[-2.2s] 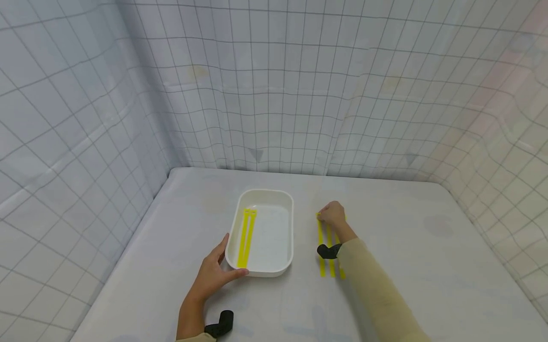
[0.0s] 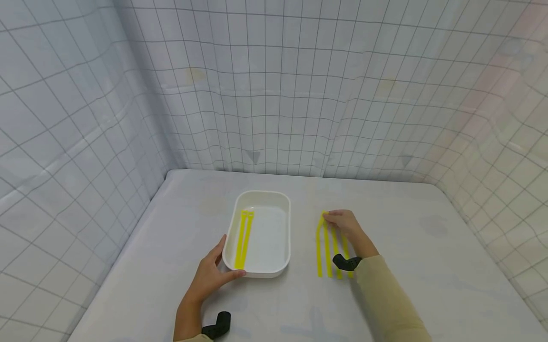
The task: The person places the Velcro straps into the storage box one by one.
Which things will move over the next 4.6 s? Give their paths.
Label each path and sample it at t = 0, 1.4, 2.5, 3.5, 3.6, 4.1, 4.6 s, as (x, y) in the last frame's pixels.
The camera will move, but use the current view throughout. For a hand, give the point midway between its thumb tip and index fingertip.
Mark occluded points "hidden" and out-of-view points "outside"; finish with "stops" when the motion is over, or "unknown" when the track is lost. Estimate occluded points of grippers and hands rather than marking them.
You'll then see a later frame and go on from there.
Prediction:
yellow Velcro strap: (319, 244) (320, 242) (324, 242) (329, 244) (330, 243) (333, 243) (336, 246)
right hand: (316, 215) (319, 213) (327, 215) (334, 215) (336, 216) (340, 215) (346, 220)

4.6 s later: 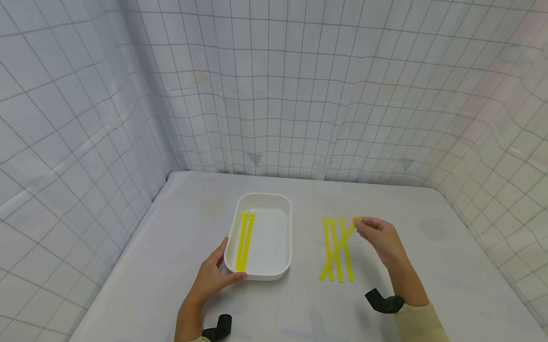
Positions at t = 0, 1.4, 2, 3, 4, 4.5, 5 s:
yellow Velcro strap: (337, 249) (321, 218) (283, 231) (258, 239) (253, 240) stops
right hand: (347, 222) (333, 194) (290, 204) (259, 211) (249, 212) stops

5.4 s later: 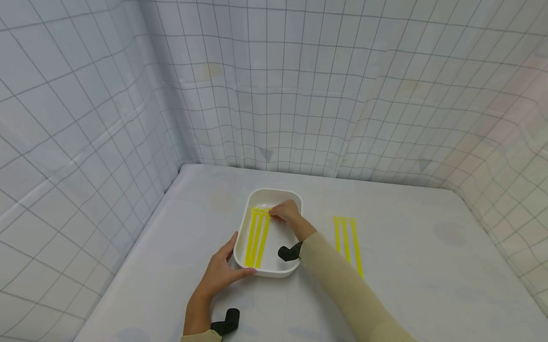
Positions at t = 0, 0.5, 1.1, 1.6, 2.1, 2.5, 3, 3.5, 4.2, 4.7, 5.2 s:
yellow Velcro strap: (338, 244) (338, 244) (338, 244) (338, 244) (338, 244) (338, 244) (338, 244) (338, 244) (356, 254) stops
right hand: (262, 212) (262, 212) (261, 208) (273, 198) (300, 204) (320, 211) (331, 217) (332, 217) (330, 214) (329, 216) (329, 220)

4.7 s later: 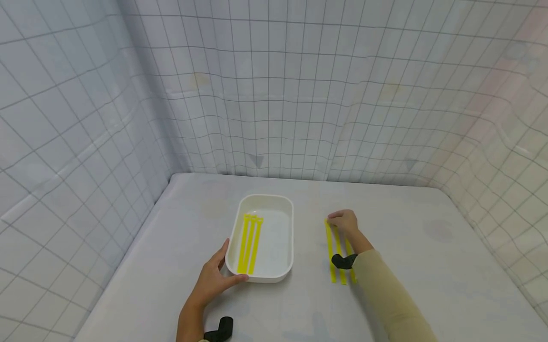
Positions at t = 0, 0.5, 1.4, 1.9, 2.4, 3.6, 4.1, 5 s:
right hand: (320, 218) (320, 222) (323, 218) (326, 216) (327, 215) (331, 214) (334, 214) (336, 213)

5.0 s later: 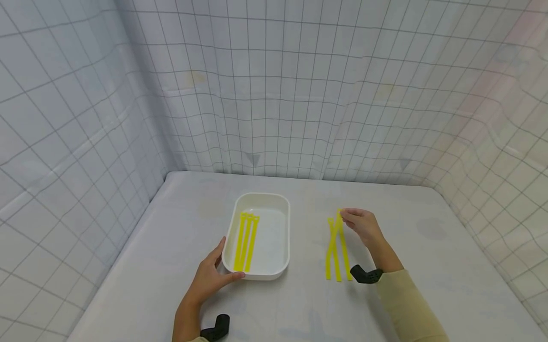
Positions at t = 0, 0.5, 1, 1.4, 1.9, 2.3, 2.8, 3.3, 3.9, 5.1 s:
yellow Velcro strap: (331, 244) (332, 244) (332, 245) (333, 245) (333, 245) (335, 245) (337, 242) (324, 220) (299, 215) (262, 240)
right hand: (332, 211) (333, 212) (334, 212) (335, 213) (336, 213) (337, 212) (338, 209) (329, 189) (302, 185) (262, 210)

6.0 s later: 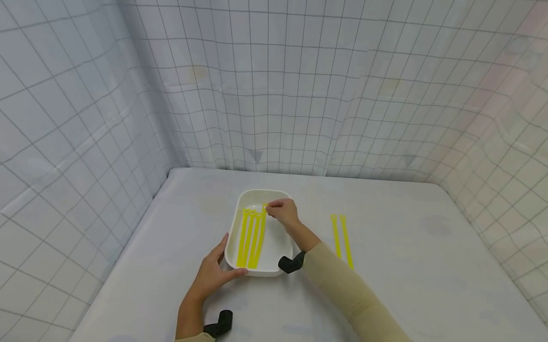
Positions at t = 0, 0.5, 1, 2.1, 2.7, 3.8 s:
right hand: (259, 207) (260, 213) (264, 213) (273, 204) (298, 207) (326, 214)

